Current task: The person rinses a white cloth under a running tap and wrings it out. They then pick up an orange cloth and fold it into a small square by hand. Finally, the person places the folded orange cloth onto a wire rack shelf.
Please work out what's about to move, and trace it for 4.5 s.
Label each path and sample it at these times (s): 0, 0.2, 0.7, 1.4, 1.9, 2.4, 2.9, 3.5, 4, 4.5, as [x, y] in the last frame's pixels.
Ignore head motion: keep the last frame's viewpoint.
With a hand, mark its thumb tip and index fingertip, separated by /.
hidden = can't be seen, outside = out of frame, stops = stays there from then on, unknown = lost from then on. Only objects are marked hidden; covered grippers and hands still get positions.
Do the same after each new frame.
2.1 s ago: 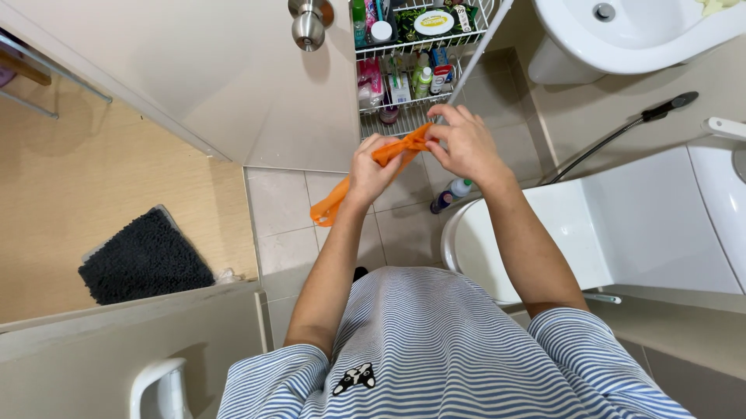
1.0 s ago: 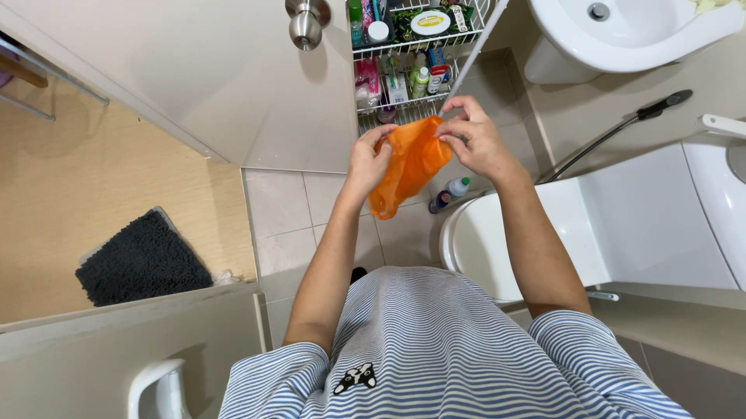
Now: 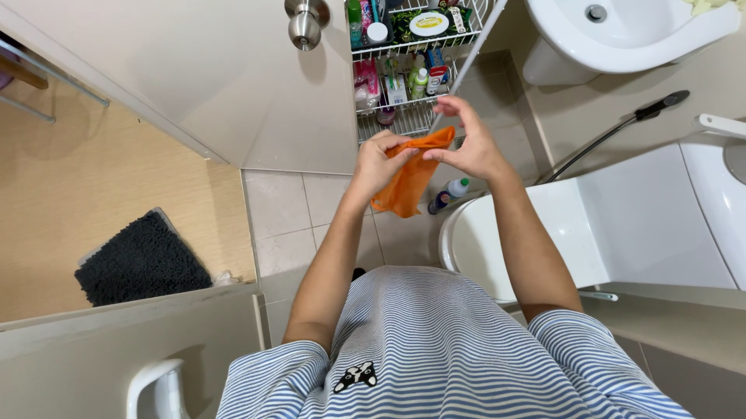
orange cloth: [410, 175] [406, 172] [417, 151] [426, 173] [428, 137] [427, 124] [424, 130] [416, 127] [410, 126] [408, 135]
left hand: [411, 149]/[409, 139] [408, 146]/[404, 135] [388, 136]/[380, 132] [427, 143]/[421, 134] [434, 150]/[427, 121] [437, 164]/[405, 140] [405, 162]/[398, 153] [418, 160]/[407, 136] [386, 211]/[377, 188] [402, 142]/[407, 129]
right hand: [428, 149]/[444, 105] [439, 144]/[436, 134] [452, 124]/[450, 115] [437, 122]/[451, 128] [434, 118]/[439, 113] [454, 91]/[458, 91] [472, 92]/[479, 95] [468, 91]/[473, 97] [473, 89]/[475, 93] [436, 118]/[437, 119]

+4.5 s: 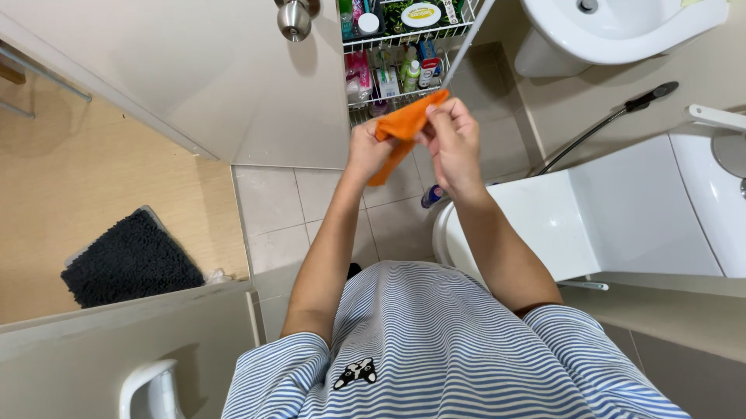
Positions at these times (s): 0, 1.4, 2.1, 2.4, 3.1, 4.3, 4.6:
orange cloth: [403, 128] [393, 156] [402, 153] [403, 147] [410, 152] [396, 161] [396, 158]
left hand: [397, 135]/[403, 121] [377, 112]/[380, 108] [386, 118]/[392, 109] [387, 116]/[397, 101] [393, 121]/[395, 101] [386, 128]/[399, 122] [395, 136]/[392, 113]
right hand: [432, 110]/[433, 111] [399, 148]/[406, 120] [426, 138]/[413, 123] [427, 129]/[412, 118] [436, 137]/[429, 103] [428, 138]/[410, 131] [431, 132]/[415, 115]

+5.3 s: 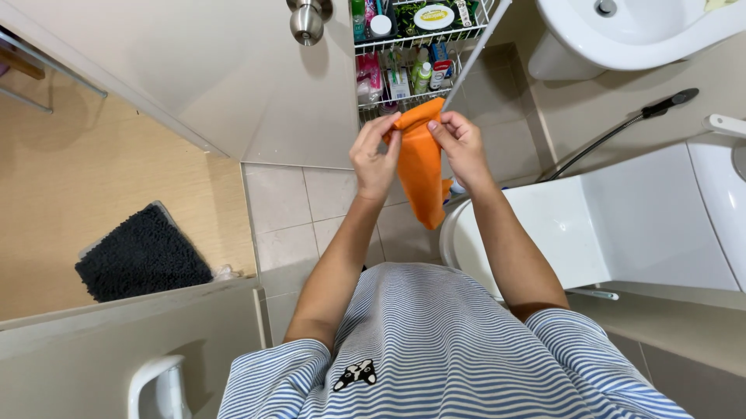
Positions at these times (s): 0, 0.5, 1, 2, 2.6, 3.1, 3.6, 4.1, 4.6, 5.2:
orange cloth: [421, 157] [430, 162] [427, 146] [416, 183] [407, 185] [403, 184] [413, 176] [412, 170] [396, 180] [395, 181]
left hand: [397, 129]/[397, 113] [417, 141]/[420, 134] [416, 152]/[398, 123] [416, 155]/[419, 145] [394, 140]/[406, 130] [410, 155]/[409, 127] [415, 152]/[413, 130] [405, 148]/[414, 153] [394, 143]/[405, 145] [404, 140]/[412, 144]
right hand: [432, 124]/[430, 124] [426, 125]/[421, 106] [435, 118]/[430, 103] [444, 128]/[435, 114] [423, 147]/[411, 139] [430, 144]/[415, 137] [433, 129]/[427, 128] [435, 120]/[433, 116] [436, 137]/[430, 121] [443, 135]/[417, 126]

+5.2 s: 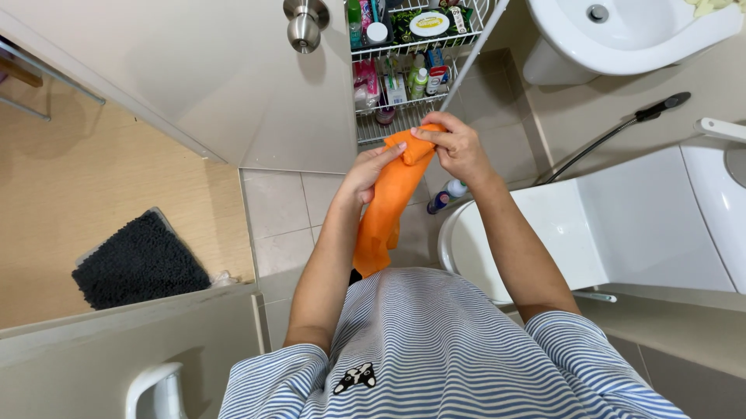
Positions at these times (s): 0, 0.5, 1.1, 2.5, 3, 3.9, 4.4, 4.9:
orange cloth: [393, 186] [403, 173] [413, 162] [399, 174] [402, 180] [412, 176] [412, 150] [412, 152]
left hand: [401, 145]/[409, 149] [403, 143]/[399, 132] [403, 166]/[376, 137] [396, 170]/[389, 151] [388, 165]/[381, 145] [385, 165]/[394, 155] [401, 177]/[399, 156] [402, 169]/[396, 155]
right hand: [439, 140]/[414, 131] [440, 131]/[424, 125] [429, 140]/[437, 121] [427, 166]/[435, 143] [406, 182]/[400, 172] [423, 148]/[411, 154] [421, 157]/[419, 143] [425, 156]/[422, 139]

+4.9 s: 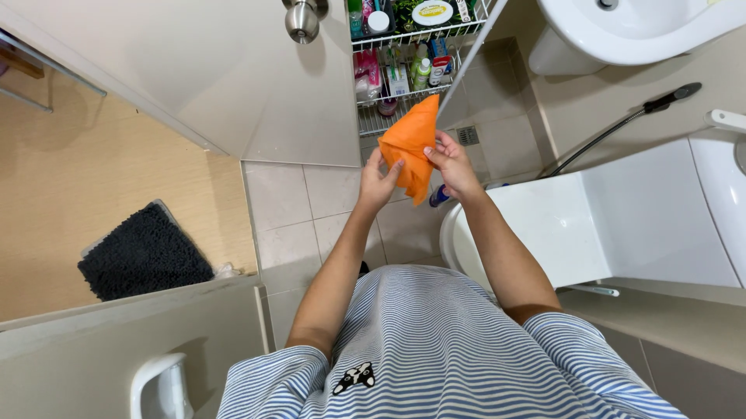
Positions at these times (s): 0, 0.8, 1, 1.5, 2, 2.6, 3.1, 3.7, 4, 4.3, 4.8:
orange cloth: [413, 144] [403, 149] [404, 149] [404, 151] [423, 142] [452, 140] [482, 152] [513, 165] [509, 176] stops
left hand: [401, 161]/[396, 147] [395, 157]/[402, 144] [396, 158]/[405, 146] [398, 153]/[407, 152] [416, 149]/[418, 141] [450, 152]/[442, 136] [473, 164]/[465, 144] [495, 177]/[495, 157] [502, 188]/[497, 165] [495, 199]/[496, 169] [489, 183]/[489, 175]
right hand: [425, 148]/[423, 131] [424, 147]/[421, 137] [423, 148]/[422, 138] [424, 156]/[421, 146] [439, 155]/[447, 130] [474, 158]/[471, 156] [495, 171]/[493, 173] [520, 179]/[530, 179] [510, 188]/[504, 184] [509, 191]/[504, 186] [502, 188]/[500, 186]

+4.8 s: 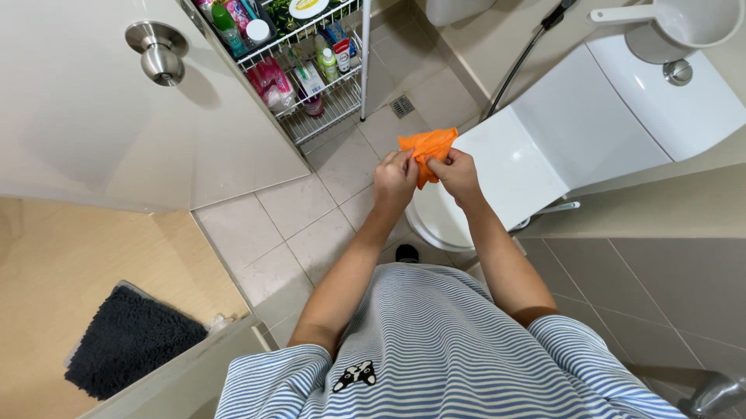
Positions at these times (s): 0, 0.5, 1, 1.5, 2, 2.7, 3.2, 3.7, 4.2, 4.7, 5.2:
orange cloth: [429, 149] [427, 146] [424, 153] [427, 149] [416, 151] [417, 140] [425, 140] [432, 133] [460, 135] [476, 131] [417, 133]
left hand: [413, 159]/[411, 151] [416, 163]/[415, 156] [410, 161]/[409, 159] [417, 164]/[414, 160] [406, 155]/[400, 152] [407, 151]/[404, 148] [414, 153]/[410, 151] [426, 153]/[420, 145] [451, 146]/[447, 147] [471, 151]/[471, 144] [415, 153]/[413, 148]
right hand: [429, 158]/[428, 156] [428, 151]/[440, 162] [415, 162]/[420, 157] [421, 155]/[434, 151] [431, 173]/[424, 160] [412, 155]/[426, 138] [420, 147]/[418, 134] [431, 141]/[433, 128] [452, 142]/[457, 132] [473, 139]/[476, 131] [425, 138]/[422, 130]

